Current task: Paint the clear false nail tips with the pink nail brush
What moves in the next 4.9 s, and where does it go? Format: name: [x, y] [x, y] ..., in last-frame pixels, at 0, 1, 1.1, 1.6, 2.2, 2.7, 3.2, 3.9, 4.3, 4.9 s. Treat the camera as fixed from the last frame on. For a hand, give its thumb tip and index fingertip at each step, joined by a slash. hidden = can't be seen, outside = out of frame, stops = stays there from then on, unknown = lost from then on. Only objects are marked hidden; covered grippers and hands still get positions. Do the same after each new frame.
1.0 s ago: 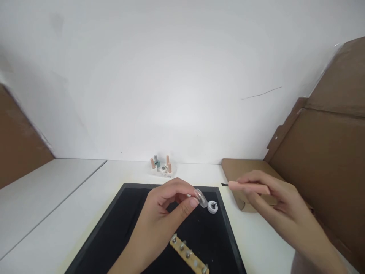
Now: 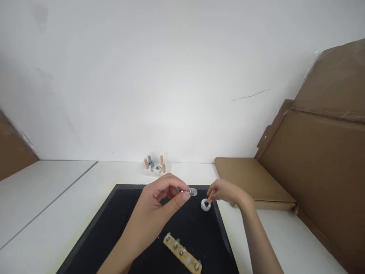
pink nail brush: [210, 198] [207, 197] [207, 197] [209, 182] [239, 202] [232, 205] [235, 204] [238, 200] [232, 201] [230, 202]
clear false nail tip on metal holder: [191, 192] [192, 193] [192, 193] [190, 191] [184, 192] [184, 190] [183, 190] [182, 191] [186, 195] [189, 195]
left hand: [201, 191]/[203, 194] [201, 192]/[202, 195] [201, 191]/[202, 195] [200, 190]/[200, 193] [200, 189]/[200, 194] [199, 190]/[196, 196] [197, 191]/[191, 198] [196, 190]/[192, 197] [199, 191]/[200, 195] [201, 192]/[201, 194]
right hand: [220, 198]/[220, 196] [216, 200]/[216, 196] [216, 200]/[217, 196] [216, 180]/[218, 187] [253, 209]/[248, 188] [250, 216]/[238, 193] [254, 211]/[242, 194] [249, 203]/[249, 187] [244, 204]/[237, 200] [246, 203]/[239, 202]

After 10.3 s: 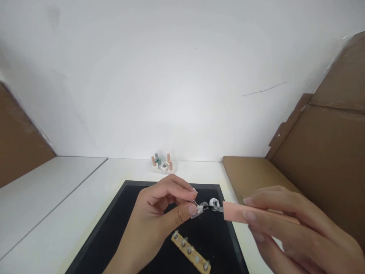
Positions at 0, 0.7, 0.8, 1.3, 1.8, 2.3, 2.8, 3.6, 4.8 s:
pink nail brush: [250, 215] [248, 217] [248, 216] [256, 207] [251, 218] [255, 205] [251, 208] [245, 209] [253, 214]
clear false nail tip on metal holder: [198, 209] [205, 207] [205, 208] [203, 215] [208, 212] [206, 217] [200, 203] [209, 207] [196, 198]
left hand: [211, 203]/[210, 201] [210, 198]/[218, 201] [210, 199]/[219, 201] [204, 203]/[216, 209] [206, 202]/[221, 211] [205, 208]/[219, 219] [212, 202]/[213, 201] [220, 201]/[223, 207] [208, 182]/[216, 195]
right hand: [270, 220]/[244, 214] [265, 221]/[240, 214] [267, 220]/[243, 216] [274, 213]/[257, 210] [269, 221]/[243, 218] [270, 211]/[256, 210] [270, 218]/[259, 211] [256, 216]/[251, 211] [274, 223]/[257, 213]

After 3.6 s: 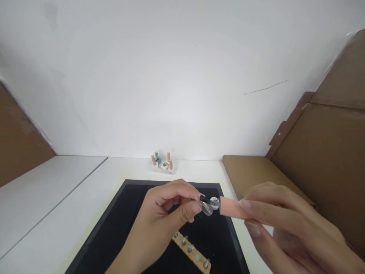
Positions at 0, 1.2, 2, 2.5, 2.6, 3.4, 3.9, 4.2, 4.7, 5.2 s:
pink nail brush: [242, 209] [250, 215] [251, 206] [246, 214] [248, 211] [248, 207] [245, 219] [258, 207] [250, 213] [247, 215]
clear false nail tip on metal holder: [205, 207] [193, 197] [193, 203] [197, 203] [195, 205] [198, 209] [202, 204] [200, 209] stops
left hand: [218, 201]/[220, 206] [205, 181]/[213, 195] [204, 184]/[214, 202] [210, 185]/[217, 199] [208, 186]/[215, 202] [210, 189]/[217, 201] [211, 186]/[219, 197] [209, 191]/[218, 203] [211, 192]/[219, 201] [212, 193]/[220, 201]
right hand: [254, 216]/[249, 212] [273, 224]/[255, 213] [267, 213]/[260, 205] [262, 223]/[252, 215] [263, 217]/[256, 210] [264, 214]/[257, 208] [267, 231]/[253, 224] [273, 214]/[265, 206] [264, 217]/[255, 209] [265, 225]/[255, 219]

